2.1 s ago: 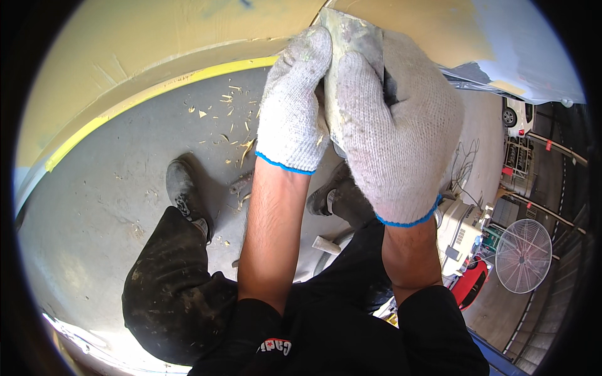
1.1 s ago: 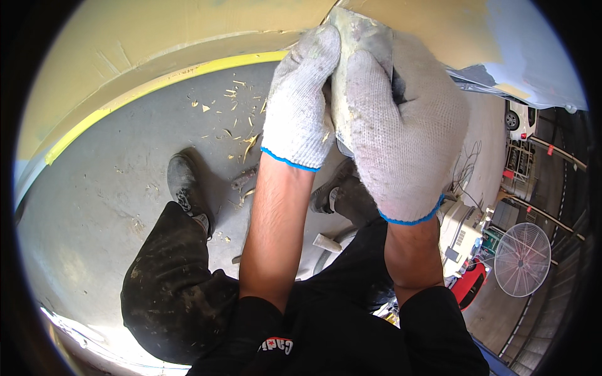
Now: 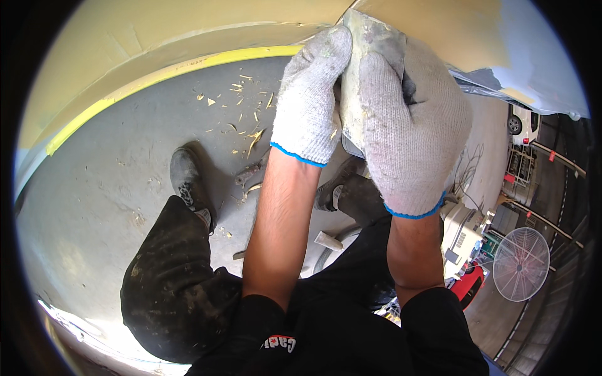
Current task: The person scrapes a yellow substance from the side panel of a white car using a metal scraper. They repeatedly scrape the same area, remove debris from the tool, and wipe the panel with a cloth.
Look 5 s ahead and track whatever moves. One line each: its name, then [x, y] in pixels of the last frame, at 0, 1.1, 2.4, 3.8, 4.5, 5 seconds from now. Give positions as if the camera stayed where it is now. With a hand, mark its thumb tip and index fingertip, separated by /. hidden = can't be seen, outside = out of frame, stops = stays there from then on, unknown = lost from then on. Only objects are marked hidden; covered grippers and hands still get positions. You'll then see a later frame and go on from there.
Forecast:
flat metal scraper: [369, 73] [361, 79] [382, 156] [480, 188] [461, 175] [454, 168]
left hand: [341, 43]/[360, 34] [339, 47]/[352, 33] [307, 73]/[315, 87] unknown
right hand: [365, 59]/[375, 36] [358, 66]/[368, 53] [398, 137]/[389, 122] [505, 186]/[499, 150] [487, 169]/[486, 135] [480, 162]/[480, 128]

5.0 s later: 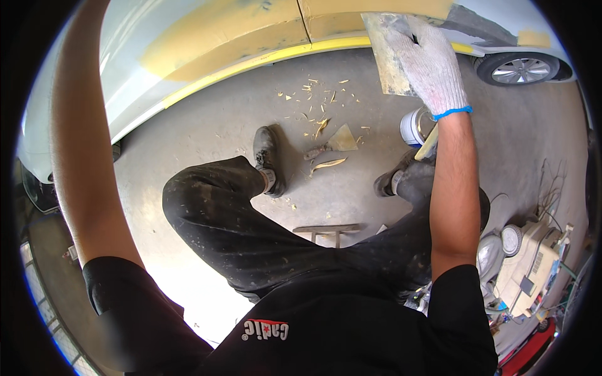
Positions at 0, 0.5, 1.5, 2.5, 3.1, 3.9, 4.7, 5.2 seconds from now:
flat metal scraper: [391, 54] [380, 54] [371, 47] [323, 11] [317, 11] [318, 20] [315, 17] [318, 21]
right hand: [391, 33]/[399, 22] [379, 34]/[385, 27] [370, 29]/[377, 20] [306, 0]/outside [300, 2]/outside [297, 11]/outside [293, 10]/outside [299, 14]/[310, 3]

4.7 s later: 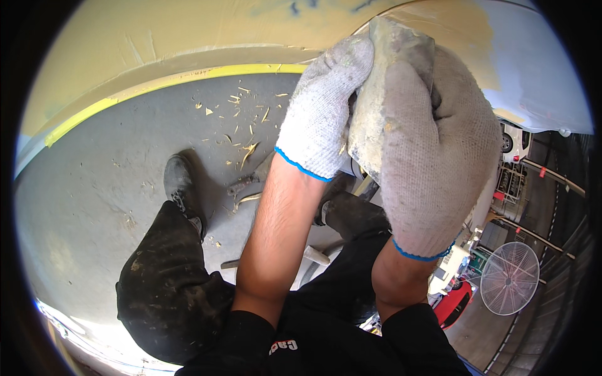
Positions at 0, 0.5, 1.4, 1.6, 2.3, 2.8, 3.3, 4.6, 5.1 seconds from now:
flat metal scraper: [386, 94] [378, 97] [391, 98] [384, 96] [365, 102] [359, 103] [333, 117] [361, 181] [355, 193]
left hand: [361, 46]/[379, 39] [358, 50]/[376, 42] [366, 50]/[381, 39] [371, 66]/[380, 47] [354, 78]/[362, 61] [343, 73]/[362, 62] [313, 87]/[326, 81] [331, 155]/[318, 163] [280, 123]/[277, 135]
right hand: [376, 76]/[397, 50] [370, 81]/[390, 59] [392, 70]/[411, 48] [373, 81]/[399, 56] [359, 80]/[378, 60] [359, 84]/[371, 68] [339, 92]/[344, 90] [381, 171]/[359, 161] [360, 176]/[348, 170]

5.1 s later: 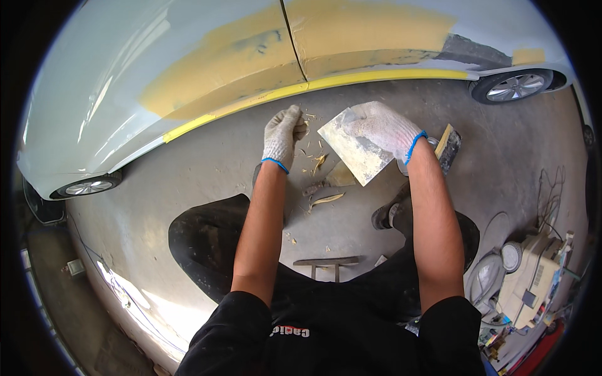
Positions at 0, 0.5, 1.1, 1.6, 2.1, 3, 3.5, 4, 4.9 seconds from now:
flat metal scraper: [356, 146] [369, 130] [361, 148] [345, 195] [333, 204] [337, 174] [351, 170] [340, 178] [325, 177]
left hand: [297, 109]/[298, 117] [304, 47]/[309, 45] [321, 128]/[321, 134] [270, 155]/[274, 160] [320, 206]/[325, 210] [335, 166]/[332, 158] [245, 47]/[245, 44] unknown
right hand: [350, 128]/[347, 130] [365, 110]/[367, 109] [351, 134]/[346, 133] [333, 176]/[331, 174] [330, 191]/[332, 183] [339, 166]/[344, 161] [356, 159]/[365, 159] [342, 167]/[351, 166] [335, 180]/[339, 175]

